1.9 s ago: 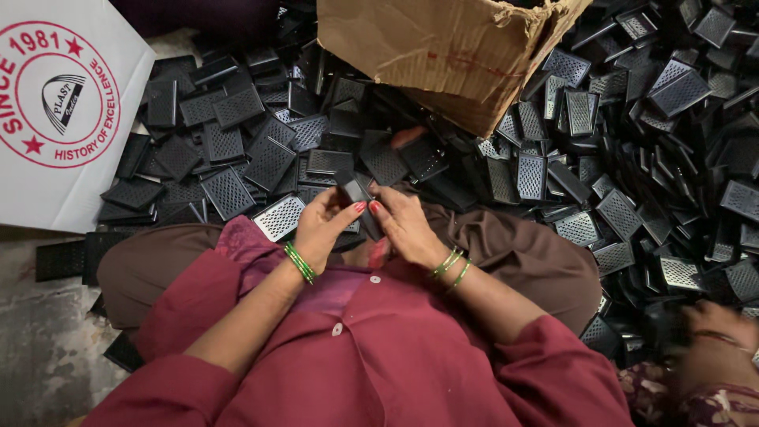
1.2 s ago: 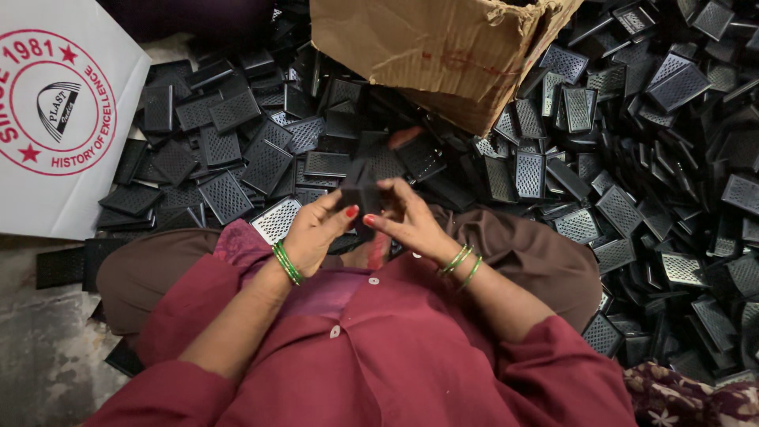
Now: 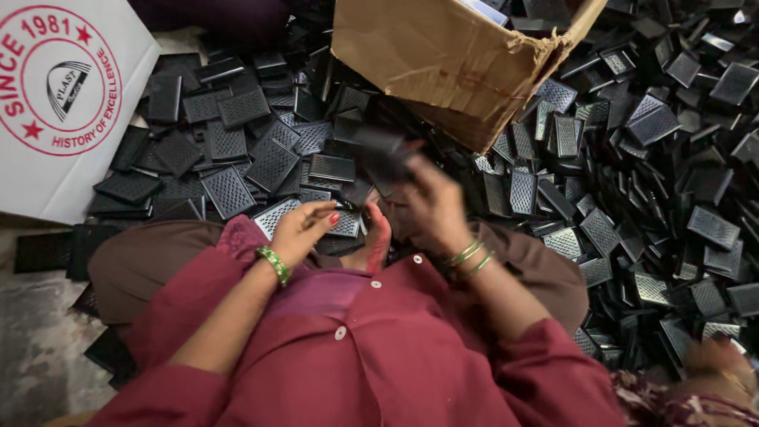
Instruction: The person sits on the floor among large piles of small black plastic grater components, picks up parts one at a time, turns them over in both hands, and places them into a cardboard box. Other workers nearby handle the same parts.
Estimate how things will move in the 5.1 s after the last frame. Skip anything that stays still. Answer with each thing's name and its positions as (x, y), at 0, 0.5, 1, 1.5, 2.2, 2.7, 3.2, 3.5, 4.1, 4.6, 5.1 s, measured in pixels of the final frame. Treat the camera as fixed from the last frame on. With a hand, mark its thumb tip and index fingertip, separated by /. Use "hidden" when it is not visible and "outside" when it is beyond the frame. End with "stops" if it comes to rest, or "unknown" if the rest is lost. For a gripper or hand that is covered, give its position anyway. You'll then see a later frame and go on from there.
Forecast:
black plastic grater case: (384, 159) outside (494, 0) stops
black plastic grater case: hidden hidden hidden (430, 166) (337, 203) (322, 209) (320, 211) (320, 212) (316, 219) (324, 211) (317, 211)
left hand: (332, 221)/(334, 208) (313, 237)/(311, 226) (331, 212)/(335, 195) (325, 228)/(330, 193) (302, 209)/(307, 184) (310, 226)/(307, 189) (309, 235)/(304, 190) (313, 239)/(305, 192) (311, 243)/(302, 195) (315, 230)/(311, 196) (292, 204)/(301, 201)
right hand: (407, 188)/(410, 161) (552, 5)/outside (397, 171)/(409, 151) (427, 181)/(437, 173) (358, 188)/(352, 181) (325, 232)/(326, 192) (323, 238)/(323, 195) (324, 245)/(322, 196) (325, 251)/(320, 201) (321, 242)/(332, 197) (333, 223)/(329, 211)

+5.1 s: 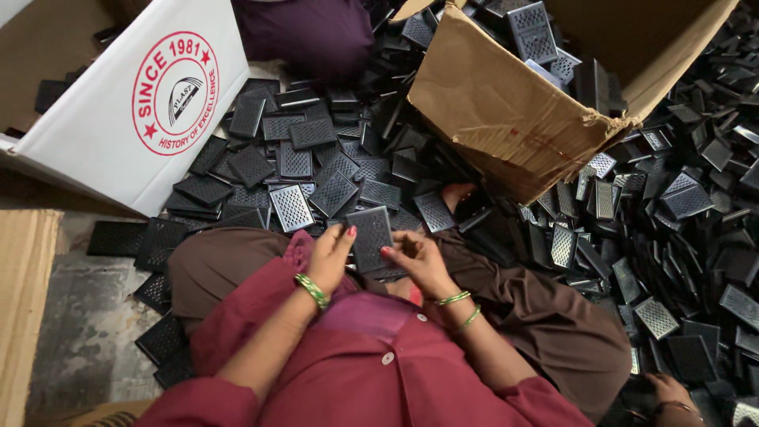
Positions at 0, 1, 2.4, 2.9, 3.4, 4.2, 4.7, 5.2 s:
black plastic grater case: (371, 240) (373, 211) hidden hidden hidden hidden hidden hidden
black perforated grater piece: hidden hidden (341, 209) (341, 209) (342, 233) hidden hidden hidden
black perforated grater plate: hidden hidden hidden hidden hidden (364, 249) (356, 231) (359, 245)
black plastic grater cover: hidden hidden hidden hidden hidden (438, 241) (421, 236) (371, 250)
left hand: (350, 230)/(356, 228) (348, 231)/(339, 234) (341, 247)/(332, 221) (337, 220)/(328, 222) (342, 253)/(329, 235) (355, 265)/(357, 234) (358, 249)/(349, 217) (356, 261)/(363, 237)
right hand: (386, 253)/(382, 241) (384, 243)/(394, 223) (462, 247)/(480, 220) (477, 259)/(501, 242) (505, 244)/(522, 225) (428, 253)/(454, 219) (412, 241)/(423, 216) (375, 252)/(377, 220)

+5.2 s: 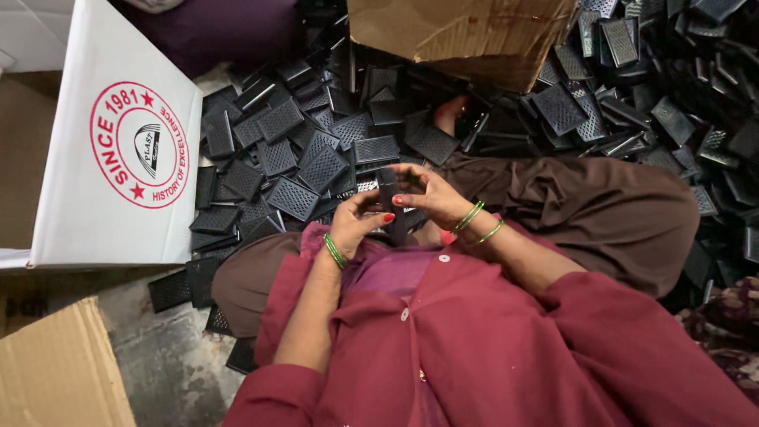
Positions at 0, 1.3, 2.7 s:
black perforated grater piece: hidden (368, 197) (351, 177)
left hand: (386, 217)/(384, 192) (387, 201)/(369, 191) (366, 183)/(348, 176)

